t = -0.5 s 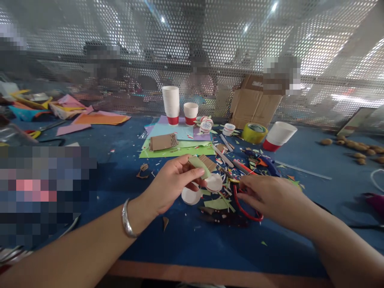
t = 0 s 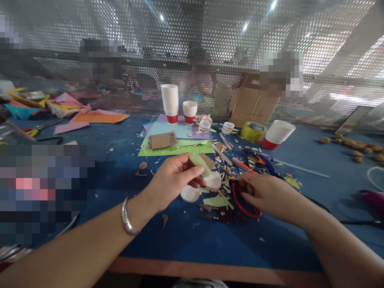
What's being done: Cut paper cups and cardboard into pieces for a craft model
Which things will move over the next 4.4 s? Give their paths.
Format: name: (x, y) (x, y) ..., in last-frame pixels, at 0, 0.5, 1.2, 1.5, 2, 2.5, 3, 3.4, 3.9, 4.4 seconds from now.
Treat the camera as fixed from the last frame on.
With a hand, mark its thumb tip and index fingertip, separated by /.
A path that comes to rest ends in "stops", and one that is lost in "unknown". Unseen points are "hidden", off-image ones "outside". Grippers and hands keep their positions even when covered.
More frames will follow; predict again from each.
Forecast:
small scissors with dark red handles: (218, 216) (216, 213) (227, 214) (226, 189) (228, 181) (227, 181) (226, 184) stops
light green paper strip: (200, 165) (200, 164) (198, 161) (196, 159) (202, 164) (206, 169) (209, 173) (209, 174) (210, 178) (211, 181)
left hand: (207, 168)/(205, 171) (207, 166)/(205, 169) (204, 162)/(201, 164) (202, 160)/(201, 163) (208, 167)/(209, 166) (212, 171)/(212, 172) (215, 175)/(215, 176) (215, 175)/(214, 177) (220, 179)/(216, 181) (221, 182)/(216, 185)
right hand: (246, 191)/(244, 191) (226, 210)/(226, 212) (229, 217)/(231, 222) (229, 197)/(237, 205) (226, 184)/(226, 181) (226, 184)/(227, 182) (225, 186)/(227, 186) (225, 186)/(227, 188) (224, 188)/(227, 193) (224, 189)/(227, 195)

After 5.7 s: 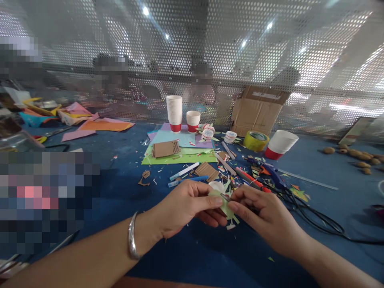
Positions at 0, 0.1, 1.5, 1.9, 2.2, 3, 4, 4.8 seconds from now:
small scissors with dark red handles: (230, 200) (231, 199) (232, 200) (233, 198) (232, 196) (234, 197) (232, 205) (239, 196)
light green paper strip: (222, 203) (223, 203) (226, 207) (229, 212) (219, 207) (221, 215) (222, 230) (222, 219)
left hand: (229, 201)/(227, 209) (229, 201)/(227, 209) (230, 199)/(230, 212) (233, 202)/(233, 213) (234, 208)/(230, 210) (241, 219)/(232, 218) (231, 238)/(227, 238) (228, 200)/(231, 201)
right hand: (229, 201)/(233, 209) (229, 201)/(233, 209) (231, 202)/(233, 211) (232, 199)/(234, 207) (230, 201)/(232, 205) (231, 199)/(232, 204) (223, 214)/(227, 204) (230, 203)/(236, 195)

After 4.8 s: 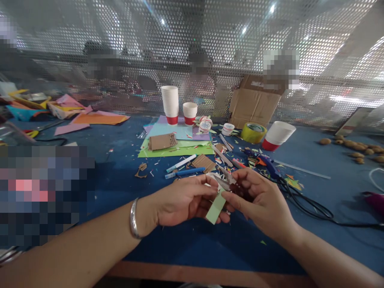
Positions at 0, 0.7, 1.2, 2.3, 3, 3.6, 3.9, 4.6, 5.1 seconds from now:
small scissors with dark red handles: (233, 186) (233, 185) (228, 191) (221, 199) (218, 201) (217, 206) (217, 207) (225, 188) (232, 190)
light green paper strip: (215, 208) (213, 184) (202, 180) (207, 189) (207, 193) (207, 198) (206, 199) (204, 179) (214, 188)
left hand: (222, 190)/(225, 191) (216, 187)/(217, 200) (204, 175)/(200, 187) (206, 186)/(200, 195) (204, 191)/(199, 199) (202, 197)/(200, 203) (200, 201)/(200, 206) (208, 177)/(204, 184) (221, 189)/(215, 195)
right hand: (223, 193)/(230, 185) (223, 191)/(226, 184) (221, 196)/(220, 195) (218, 203)/(223, 217) (217, 206)/(225, 220) (216, 210)/(226, 225) (216, 210)/(226, 224) (219, 194)/(226, 199) (223, 191)/(225, 197)

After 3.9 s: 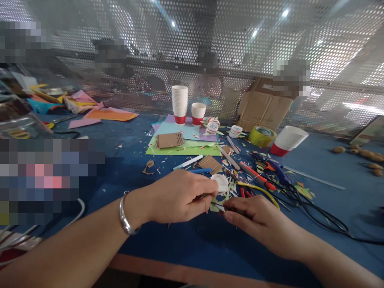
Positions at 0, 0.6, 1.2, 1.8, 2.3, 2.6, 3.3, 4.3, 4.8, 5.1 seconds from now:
small scissors with dark red handles: (224, 209) (233, 190) (241, 192) (233, 192) (231, 194) (231, 193) (237, 179) (244, 177) stops
light green paper strip: (214, 199) (213, 179) (222, 189) (210, 181) (211, 186) (210, 187) (211, 179) (215, 200) (219, 218) (216, 218)
left hand: (208, 201)/(207, 207) (217, 178)/(212, 184) (231, 191)/(223, 196) (224, 187)/(219, 189) (227, 193)/(223, 196) (227, 196)/(223, 197) (225, 181)/(218, 186) (229, 208)/(225, 209) (223, 224)/(226, 209) (219, 206)/(220, 203)
right hand: (223, 212)/(233, 227) (227, 196)/(233, 202) (231, 193)/(233, 199) (227, 196)/(231, 203) (227, 198)/(240, 211) (227, 197)/(241, 212) (233, 183)/(235, 193) (236, 183)/(237, 185) stops

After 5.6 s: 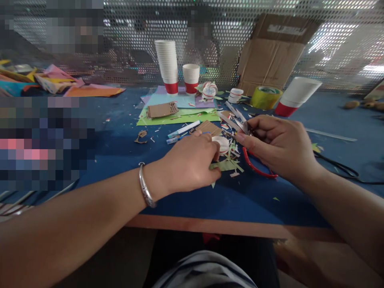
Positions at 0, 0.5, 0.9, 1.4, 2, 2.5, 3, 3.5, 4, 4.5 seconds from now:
small scissors with dark red handles: (245, 127) (245, 128) (251, 124) (246, 123) (236, 135) stops
light green paper strip: (213, 183) (205, 176) (198, 168) stops
light green tapered paper scrap: (224, 166) (232, 155) (236, 139) (230, 136) (215, 127) (217, 131) (218, 131) stops
left hand: (217, 169)/(214, 162) (221, 156)/(221, 156) (223, 146)/(223, 145) (236, 137)/(227, 139) (227, 132)/(226, 131) (233, 137)/(230, 137) (227, 136)/(220, 134) (224, 130)/(217, 131) (225, 134)/(220, 134) (225, 132)/(217, 132)
right hand: (233, 137)/(242, 140) (236, 135)/(240, 139) (240, 132)/(245, 133) (237, 133)/(238, 135) (228, 144)/(230, 150) (229, 145)/(233, 154) (229, 144)/(233, 155) stops

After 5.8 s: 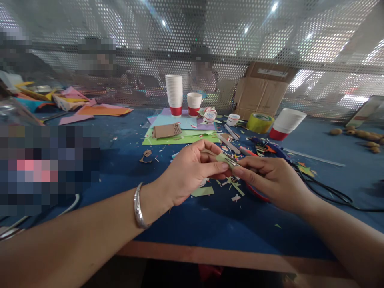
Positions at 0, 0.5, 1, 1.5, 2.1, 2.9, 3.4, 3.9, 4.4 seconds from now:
small scissors with dark red handles: (238, 165) (236, 167) (237, 167) (237, 167) (241, 153) (250, 153) (249, 152) (241, 156) (237, 162)
light green tapered paper scrap: (221, 161) (223, 164) (224, 164) (223, 164) (218, 157) (214, 154) (220, 152) (218, 157) (224, 169)
left hand: (232, 165)/(220, 154) (233, 168)/(221, 156) (234, 170)/(222, 157) (233, 172)/(221, 158) (225, 157)/(219, 154) (228, 156)/(222, 155) (227, 156)/(218, 150) (225, 153)/(215, 152) (232, 159)/(222, 161)
right hand: (233, 168)/(235, 181) (233, 171)/(234, 183) (232, 171)/(234, 183) (232, 170)/(236, 185) (236, 156)/(235, 164) (239, 159)/(245, 154) (252, 155)/(251, 148) (236, 162)/(236, 165) (234, 166)/(240, 178)

